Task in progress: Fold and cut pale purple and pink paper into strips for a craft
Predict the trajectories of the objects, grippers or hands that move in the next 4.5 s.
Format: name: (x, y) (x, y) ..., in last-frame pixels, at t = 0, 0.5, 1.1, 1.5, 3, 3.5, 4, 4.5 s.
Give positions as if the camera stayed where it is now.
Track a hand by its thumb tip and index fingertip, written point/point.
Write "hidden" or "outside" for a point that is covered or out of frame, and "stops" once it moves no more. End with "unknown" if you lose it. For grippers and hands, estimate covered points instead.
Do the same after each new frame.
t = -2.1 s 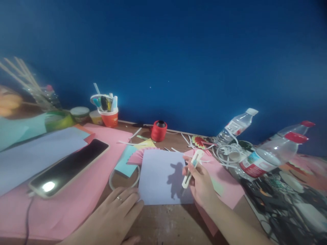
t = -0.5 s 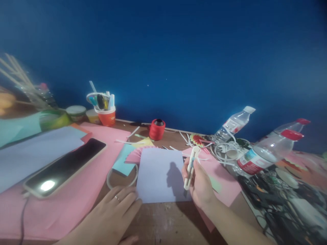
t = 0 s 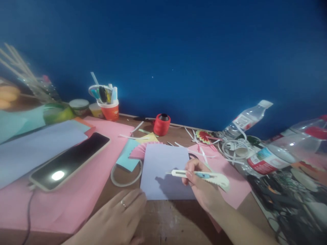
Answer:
white utility knife: (199, 177) (192, 180) (199, 171) (188, 204) (169, 200) (169, 202) (170, 201) (169, 199)
folded pale purple paper sheet: (167, 171) (167, 177) (169, 178) (183, 194) (180, 186) stops
left hand: (139, 229)/(147, 203) (145, 223)/(146, 199) (144, 228)/(164, 202) (144, 231)/(166, 217) (155, 219)/(159, 211) (151, 220)/(158, 206) (147, 216)/(155, 201) (150, 218)/(155, 199)
right hand: (187, 171)/(191, 172) (185, 169)/(181, 172) (188, 162)/(185, 163) (172, 201)/(168, 186) (166, 197)/(159, 188) (167, 197)/(159, 189) (166, 200)/(161, 190) (165, 196)/(159, 188)

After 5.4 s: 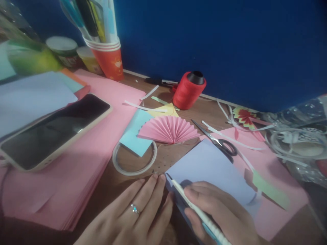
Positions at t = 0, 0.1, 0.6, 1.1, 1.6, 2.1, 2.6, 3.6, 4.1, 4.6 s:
white utility knife: (201, 215) (201, 215) (199, 216) (199, 218) (199, 219) (203, 217) (201, 217) (202, 221) (203, 222) (203, 224)
left hand: (157, 218)/(170, 196) (155, 220)/(170, 196) (160, 218)/(171, 198) (159, 221)/(172, 200) (158, 224)/(170, 198) (157, 220)/(170, 196) (158, 219)/(171, 197) (165, 224)/(169, 191) (165, 222)/(170, 189) outside/(171, 192)
right hand: (194, 206)/(187, 196) (192, 204)/(185, 195) (192, 207)/(184, 197) (193, 204)/(185, 198) (195, 208)/(185, 202) (196, 207)/(188, 196) (195, 204)/(186, 195) (196, 207)/(188, 200) (197, 209)/(188, 202) (198, 208)/(190, 203)

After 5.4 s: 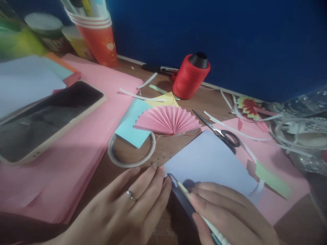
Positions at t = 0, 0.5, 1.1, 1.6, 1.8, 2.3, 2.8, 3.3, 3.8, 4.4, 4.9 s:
white utility knife: (205, 218) (202, 215) (197, 212) (196, 213) (196, 214) (199, 213) (198, 213) (198, 216) (200, 223) (202, 226) (201, 227)
folded pale purple paper sheet: (211, 180) (206, 184) (205, 184) (205, 184) (205, 184) (205, 184) (205, 184) (205, 184) (205, 186) stops
left hand: (164, 221)/(171, 183) (163, 231)/(166, 179) (167, 237)/(167, 179) (165, 241)/(167, 179) (166, 242)/(168, 180) (166, 241)/(167, 180) (165, 236)/(167, 181) (163, 232)/(167, 185) (163, 238)/(165, 182) (165, 244)/(170, 186) (163, 240)/(166, 182)

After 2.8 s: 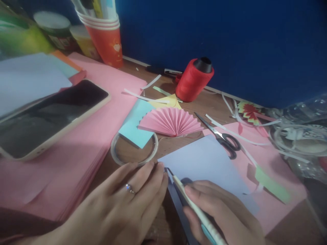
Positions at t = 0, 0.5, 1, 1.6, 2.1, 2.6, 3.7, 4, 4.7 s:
white utility knife: (200, 214) (200, 217) (202, 224) (204, 227) (203, 229) (215, 224) (203, 218) (202, 220) (203, 223)
left hand: (167, 236)/(169, 182) (164, 233)/(169, 185) (164, 239)/(167, 183) outside/(172, 187) (164, 241)/(169, 183) (164, 237)/(170, 182) (166, 236)/(171, 182) (164, 237)/(171, 181) (162, 242)/(171, 182)
right hand: (194, 201)/(188, 191) (196, 201)/(188, 195) (197, 205)/(190, 197) (197, 209)/(190, 199) (197, 212)/(190, 202) (210, 208)/(202, 199) (197, 205)/(191, 197) (198, 204)/(189, 197) (199, 203)/(192, 199)

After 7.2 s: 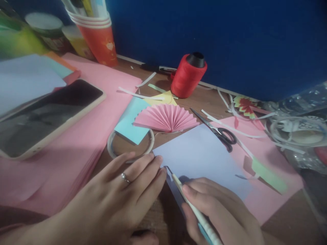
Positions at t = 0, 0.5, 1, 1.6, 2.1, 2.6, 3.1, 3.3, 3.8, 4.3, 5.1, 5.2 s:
white utility knife: (198, 214) (199, 215) (208, 211) (198, 205) (198, 205) (195, 212) (194, 215) (193, 216) (194, 219) (227, 201) (253, 176) (250, 174)
folded pale purple paper sheet: (201, 174) (201, 175) (200, 173) (201, 179) (201, 180) (201, 181) (201, 183) (201, 183) (201, 183) (201, 182) (203, 185) (201, 186)
left hand: (161, 231)/(168, 177) (161, 231)/(168, 177) (162, 228)/(169, 178) (163, 225)/(167, 171) (162, 227)/(167, 172) (163, 227)/(169, 173) (162, 227)/(169, 176) (160, 226)/(169, 176) (162, 227)/(170, 176) (162, 229)/(171, 180) outside/(176, 214) outside/(182, 224)
right hand: (191, 195)/(185, 190) (195, 198)/(189, 194) (205, 199)/(197, 192) (191, 196)/(187, 187) (188, 194)/(184, 182) (193, 195)/(185, 188) (190, 204)/(184, 194) (191, 207)/(185, 197) (191, 209)/(185, 201) (203, 188)/(202, 174) (221, 157)/(216, 151) (219, 157)/(213, 151)

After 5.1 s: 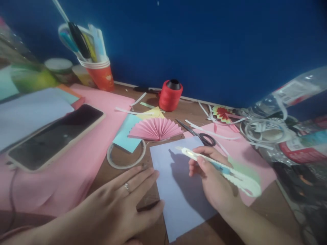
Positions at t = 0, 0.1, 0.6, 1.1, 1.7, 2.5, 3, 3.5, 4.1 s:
white utility knife: (221, 169) (218, 168) (218, 167) (217, 158) (198, 163) (201, 165) (201, 169) stops
folded pale purple paper sheet: (186, 182) (184, 183) (179, 174) (169, 158) (159, 154) stops
left hand: outside/(165, 208) outside/(169, 214) (134, 220)/(166, 204) outside/(166, 198) outside/(162, 203) (144, 234)/(175, 205) (139, 231)/(172, 205) (139, 229)/(175, 208) (140, 226)/(172, 206)
right hand: (198, 157)/(195, 153) (196, 157)/(192, 153) (193, 160)/(197, 153) (210, 160)/(213, 155) (190, 157)/(194, 164) (193, 162)/(195, 171) (190, 165)/(194, 174) stops

